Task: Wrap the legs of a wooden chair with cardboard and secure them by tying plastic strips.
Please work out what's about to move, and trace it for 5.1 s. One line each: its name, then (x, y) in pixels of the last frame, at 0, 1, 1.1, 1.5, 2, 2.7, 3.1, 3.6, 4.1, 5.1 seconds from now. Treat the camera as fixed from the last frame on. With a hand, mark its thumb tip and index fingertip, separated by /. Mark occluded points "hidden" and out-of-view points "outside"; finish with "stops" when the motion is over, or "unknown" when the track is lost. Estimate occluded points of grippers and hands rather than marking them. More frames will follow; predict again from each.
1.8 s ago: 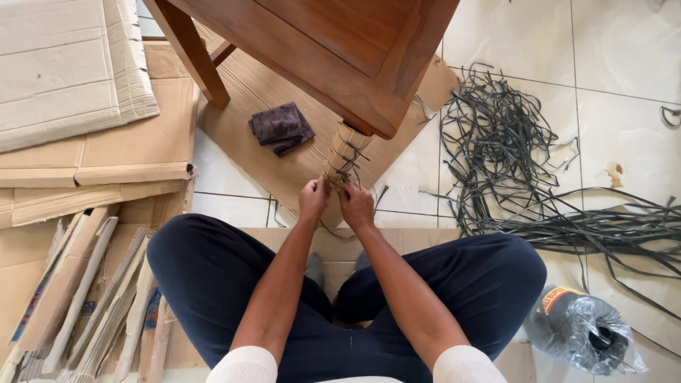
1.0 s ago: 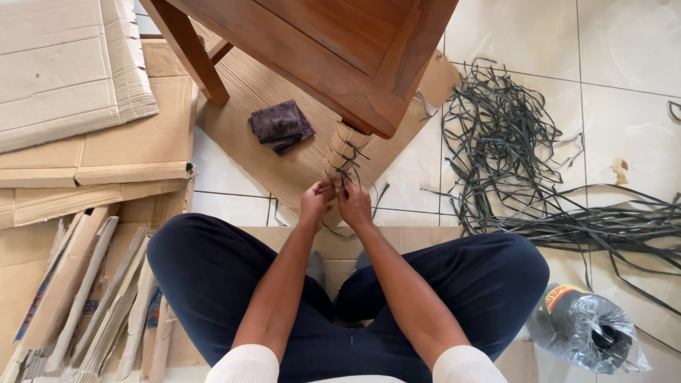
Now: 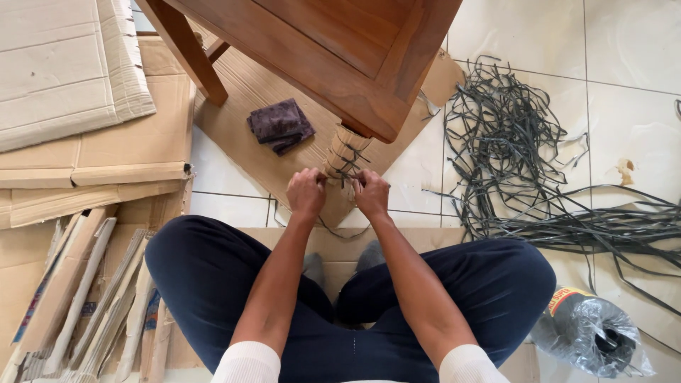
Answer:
left hand: (321, 179)/(321, 179) (334, 190)/(333, 188) (333, 190)/(331, 188) (319, 173)/(330, 179) (335, 177)/(332, 176) (334, 177)/(334, 180) (330, 177)/(331, 183) (331, 179)/(334, 180) (331, 174)/(332, 179) (339, 179)/(340, 182)
right hand: (353, 179)/(356, 178) (340, 189)/(338, 182) (339, 189)/(337, 181) (336, 186)/(340, 184) (341, 186)/(342, 184) (341, 184)/(345, 182) (339, 186)/(338, 182) (337, 183)/(339, 181) (339, 187)/(343, 187) (341, 188)/(343, 187)

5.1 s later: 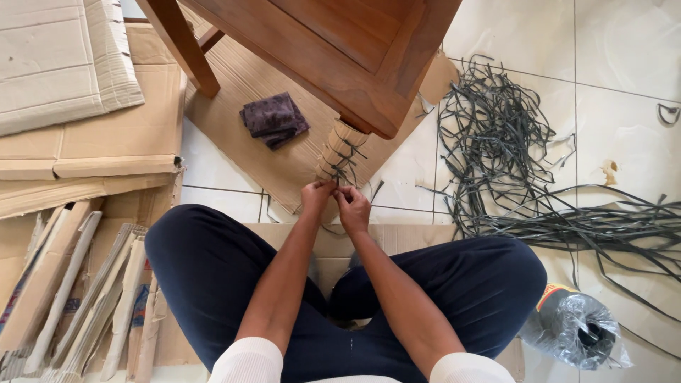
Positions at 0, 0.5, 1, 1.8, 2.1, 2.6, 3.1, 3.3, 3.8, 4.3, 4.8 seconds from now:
black plastic strip: (335, 181) (334, 180) (336, 180) (350, 172) stops
black plastic strip: (342, 234) (342, 234) (342, 234) (344, 228) (342, 220) (355, 199) (372, 193) (381, 194) (383, 199) (382, 192) (373, 181)
left hand: (333, 181)/(334, 184) (331, 176)/(331, 180) (330, 178)/(329, 183) (325, 196)/(324, 191) (324, 191)/(325, 185) (352, 180)/(351, 187) (343, 173)/(346, 177) (372, 190)/(369, 192) (383, 201)/(381, 203) (373, 189)/(375, 200) (331, 182)/(336, 190)
right hand: (336, 190)/(338, 189) (333, 193)/(335, 194) (334, 195)/(335, 195) (338, 241)/(336, 238) (349, 227)/(342, 222) (355, 199)/(354, 198) (375, 194)/(371, 200) (388, 181)/(385, 186) (395, 179)/(388, 180) (386, 190)/(384, 197) (455, 185)/(453, 179)

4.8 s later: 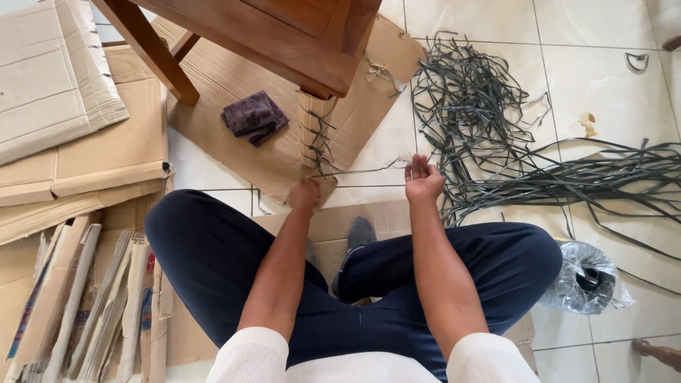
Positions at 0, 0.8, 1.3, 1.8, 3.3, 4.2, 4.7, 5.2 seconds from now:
black plastic strip: (349, 171) (310, 176) (321, 189) (329, 177) (321, 169) (328, 151) (328, 160) (333, 181)
left hand: (311, 179)/(319, 186) (274, 167)/(284, 168) (311, 173)/(319, 182) (316, 174)/(321, 183) (302, 153)/(309, 150) (298, 156)/(295, 155) (304, 166)/(302, 165) (308, 192)/(306, 191)
right hand: (431, 164)/(428, 159) (381, 179)/(377, 179) (347, 186)/(345, 182) (345, 177)/(344, 184) (338, 140)/(331, 139) (337, 154)/(336, 154) (335, 167)/(337, 168) (343, 190)/(345, 190)

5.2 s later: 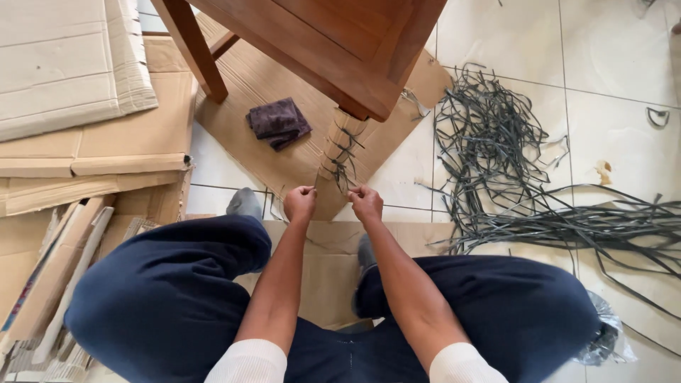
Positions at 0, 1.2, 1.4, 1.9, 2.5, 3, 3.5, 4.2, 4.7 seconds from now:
black plastic strip: (342, 183) (337, 201) (335, 204) (334, 206) (331, 200) stops
left hand: (315, 190)/(313, 189) (330, 203)/(327, 209) (332, 200)/(331, 205) (332, 201)/(329, 203) (333, 206)/(330, 205) (331, 207)/(329, 202) (331, 199)/(326, 200) (325, 196)/(328, 198) (329, 203)/(328, 195)
right hand: (349, 194)/(351, 194) (339, 207)/(341, 208) (336, 208)/(335, 209) (336, 212)/(335, 212) (331, 196)/(336, 195) (336, 197)/(336, 192) (336, 198)/(334, 195) (332, 196)/(340, 195) (336, 202)/(334, 197)

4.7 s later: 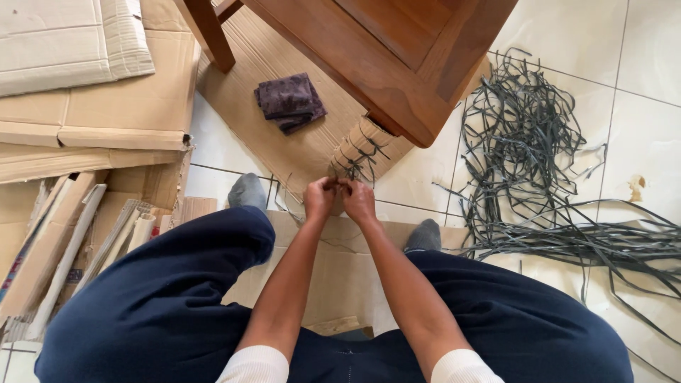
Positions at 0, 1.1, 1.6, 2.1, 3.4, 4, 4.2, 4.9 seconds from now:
left hand: (336, 185)/(335, 177) (329, 177)/(325, 175) (330, 183)/(335, 172) (333, 184)/(334, 181) (336, 173)/(333, 176) (338, 171)/(340, 177) (337, 171)/(341, 177) (334, 179)/(337, 175)
right hand: (343, 186)/(341, 180) (361, 176)/(365, 176) (351, 186)/(353, 183) (343, 181)/(343, 181) (343, 181)/(344, 177) stops

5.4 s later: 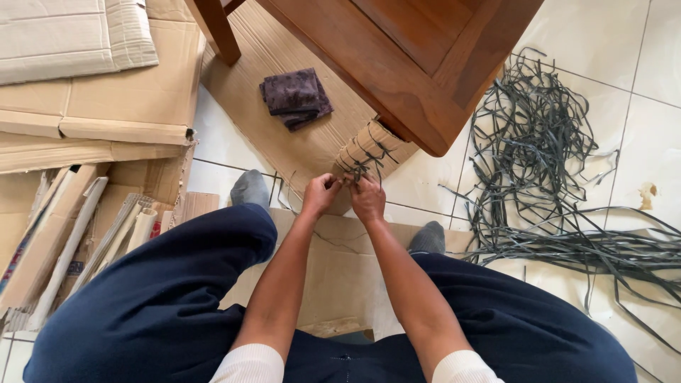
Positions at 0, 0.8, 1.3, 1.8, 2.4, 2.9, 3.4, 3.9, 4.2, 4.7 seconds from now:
left hand: (341, 181)/(336, 184) (339, 171)/(338, 176) (339, 172)/(338, 177) (340, 174)/(337, 177) (340, 173)/(337, 176) (340, 179)/(339, 175) (340, 172)/(337, 171) (339, 171)/(340, 171) (345, 175)/(345, 179) (345, 172)/(344, 176)
right hand: (350, 182)/(346, 174) (347, 180)/(345, 175) (348, 178)/(353, 176) (348, 180)/(347, 175) (347, 181)/(348, 175) (347, 179)/(348, 176) (347, 180)/(352, 178) (348, 183)/(351, 182) stops

